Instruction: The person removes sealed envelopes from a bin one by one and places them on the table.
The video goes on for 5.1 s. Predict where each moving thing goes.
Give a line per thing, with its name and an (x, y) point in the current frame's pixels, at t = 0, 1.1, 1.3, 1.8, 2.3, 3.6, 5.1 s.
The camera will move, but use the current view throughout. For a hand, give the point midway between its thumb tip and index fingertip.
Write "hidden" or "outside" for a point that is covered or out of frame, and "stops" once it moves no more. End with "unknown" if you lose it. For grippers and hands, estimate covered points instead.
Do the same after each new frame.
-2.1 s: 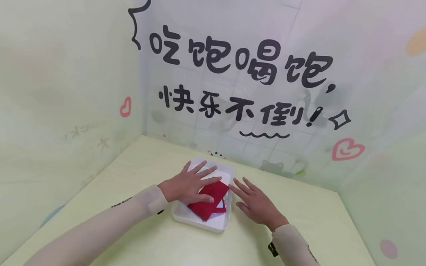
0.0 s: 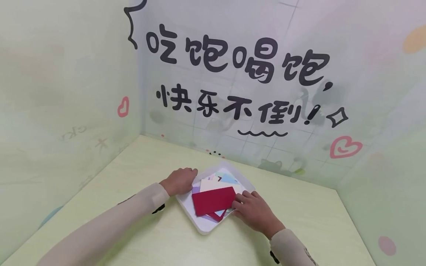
white plastic bin: (216, 198) (229, 199) stops
dark red envelope: (214, 201) (224, 200) (226, 200) (226, 200) (226, 200) (231, 205) (233, 196)
cream envelope: (218, 185) (233, 191) (240, 204) stops
light blue envelope: (228, 180) (250, 197) (225, 208) stops
dark red envelope: (216, 217) (211, 209) (214, 205) stops
left hand: (188, 181) (208, 176) (210, 175) (210, 176) (208, 180) (223, 207) (227, 197)
right hand: (227, 212) (221, 221) (221, 220) (223, 219) (252, 199) (257, 198) (257, 199)

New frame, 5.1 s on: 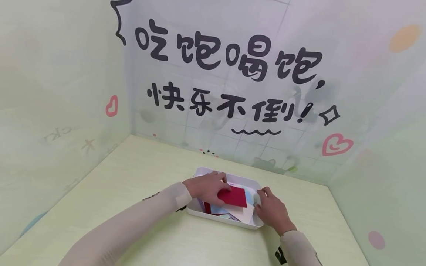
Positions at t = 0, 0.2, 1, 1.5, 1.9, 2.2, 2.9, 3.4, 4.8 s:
dark red envelope: (227, 196) (221, 185) (158, 160) (138, 158) (136, 160) (136, 160) (130, 163) stops
left hand: (221, 197) (215, 188) (153, 161) (132, 162) (130, 165) (131, 164) (168, 157) (211, 173) (231, 210)

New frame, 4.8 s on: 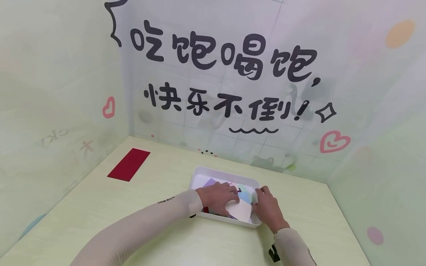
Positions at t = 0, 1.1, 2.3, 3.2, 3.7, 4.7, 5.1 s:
cream envelope: (236, 208) (225, 189) (167, 162) (161, 164) (159, 164) (149, 170) (149, 170)
left hand: (229, 209) (220, 189) (161, 165) (153, 169) (150, 169) (204, 176) (223, 196)

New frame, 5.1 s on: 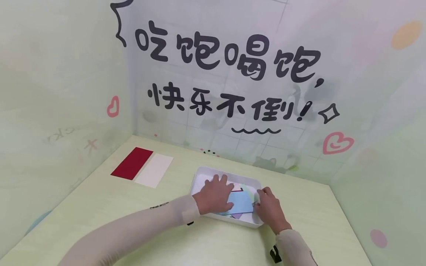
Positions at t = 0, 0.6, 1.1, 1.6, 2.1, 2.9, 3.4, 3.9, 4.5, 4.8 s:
light blue envelope: (235, 203) (237, 203) (236, 202) (236, 196) (227, 181) (191, 159) (186, 164) (186, 170) (187, 170) (181, 174)
left hand: (225, 195) (227, 208) (225, 207) (224, 201) (217, 186) (184, 163) (177, 171) (178, 175) (178, 174) (182, 167)

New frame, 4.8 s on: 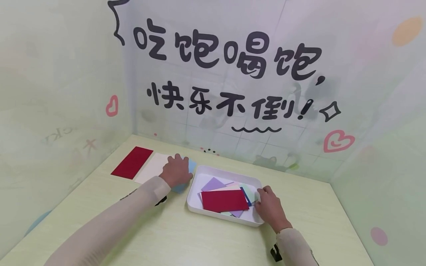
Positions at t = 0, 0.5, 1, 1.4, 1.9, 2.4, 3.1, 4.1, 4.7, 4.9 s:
dark red envelope: (224, 200) (224, 200) (224, 200) (234, 200) (234, 200) (233, 198) (227, 189) (173, 178) (131, 189) (118, 195)
left hand: (182, 167) (202, 169) (222, 190) (224, 205) (222, 205) (222, 203) (220, 192) (166, 179) (127, 188) (114, 191)

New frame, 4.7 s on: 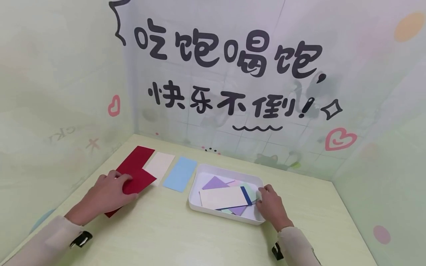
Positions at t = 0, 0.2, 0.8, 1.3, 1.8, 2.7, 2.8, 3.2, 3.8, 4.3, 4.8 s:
dark red envelope: (132, 188) (120, 193) (109, 196) (110, 195) (101, 199) stops
cream envelope: (224, 197) (224, 197) (224, 197) (224, 197) (224, 197) (230, 197) (233, 197) (234, 197) (234, 196) (234, 192) (229, 183)
left hand: (129, 187) (116, 190) (105, 194) (108, 193) (156, 180) (219, 191) (221, 194) (221, 202) (221, 201) (223, 195) (219, 187)

